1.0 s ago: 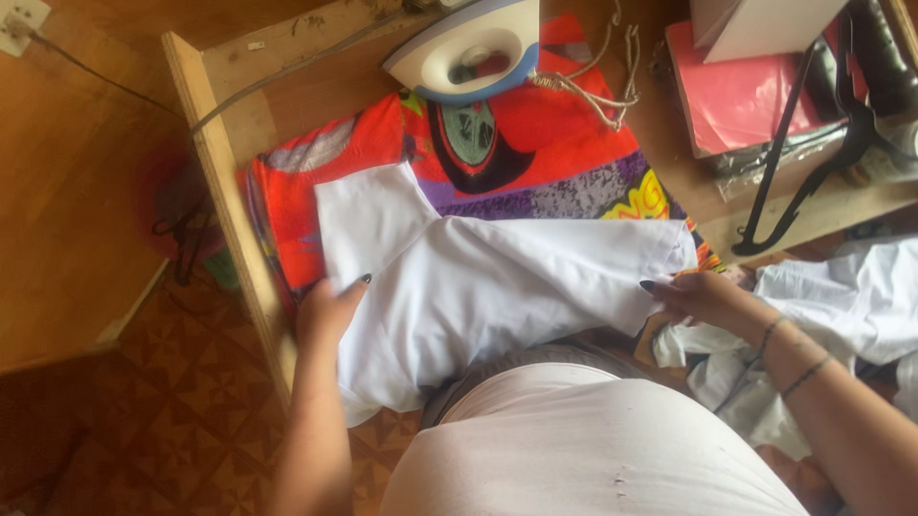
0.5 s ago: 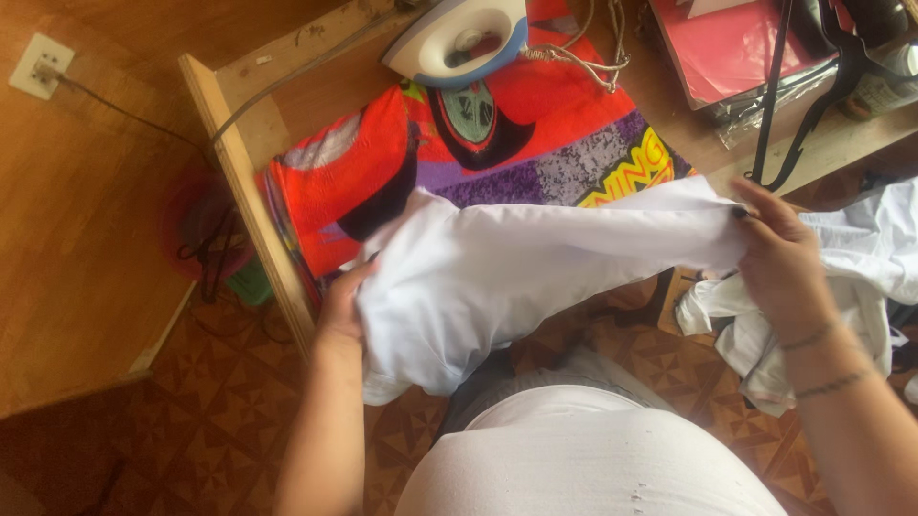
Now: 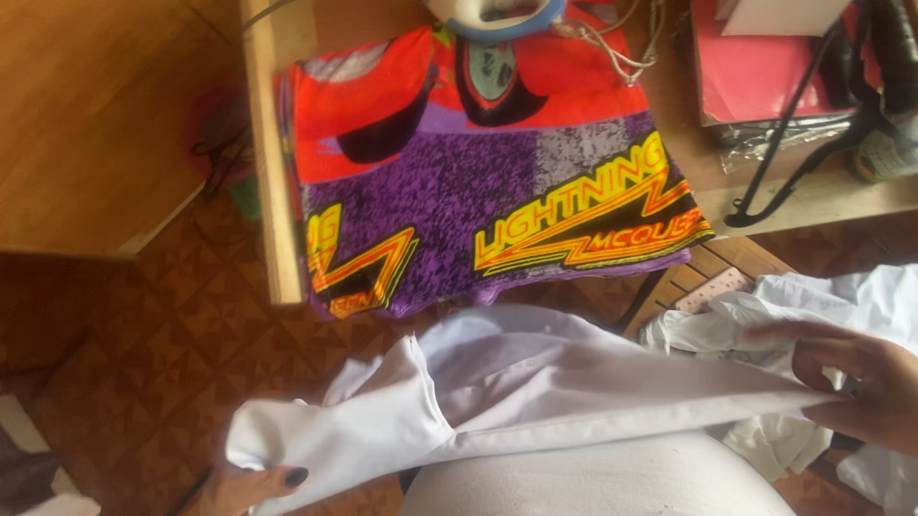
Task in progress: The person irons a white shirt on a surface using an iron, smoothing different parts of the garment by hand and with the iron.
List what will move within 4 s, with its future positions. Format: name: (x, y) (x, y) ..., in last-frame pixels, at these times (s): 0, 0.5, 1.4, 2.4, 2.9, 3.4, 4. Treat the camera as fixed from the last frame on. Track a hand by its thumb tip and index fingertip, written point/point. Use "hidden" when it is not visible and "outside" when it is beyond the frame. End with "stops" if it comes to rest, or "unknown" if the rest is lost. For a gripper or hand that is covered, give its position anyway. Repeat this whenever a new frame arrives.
white short-sleeved shirt: (516, 394) (465, 246) (474, 206) (480, 195) (455, 203) (439, 189) (452, 205)
white and blue iron: (498, 14) (498, 14) (498, 14) (498, 14) (521, 12) (541, 58) (566, 116)
left hand: (283, 422)/(293, 386) (281, 147)/(292, 143) (324, 173)/(318, 174) (392, 177)/(382, 154) (529, 194)/(522, 153) (595, 186)/(599, 146) (620, 277)/(626, 226)
right hand: (809, 400)/(831, 384) (672, 134)/(674, 119) (640, 152)/(651, 169) (628, 167)/(652, 150) (535, 53)/(524, 43) unknown

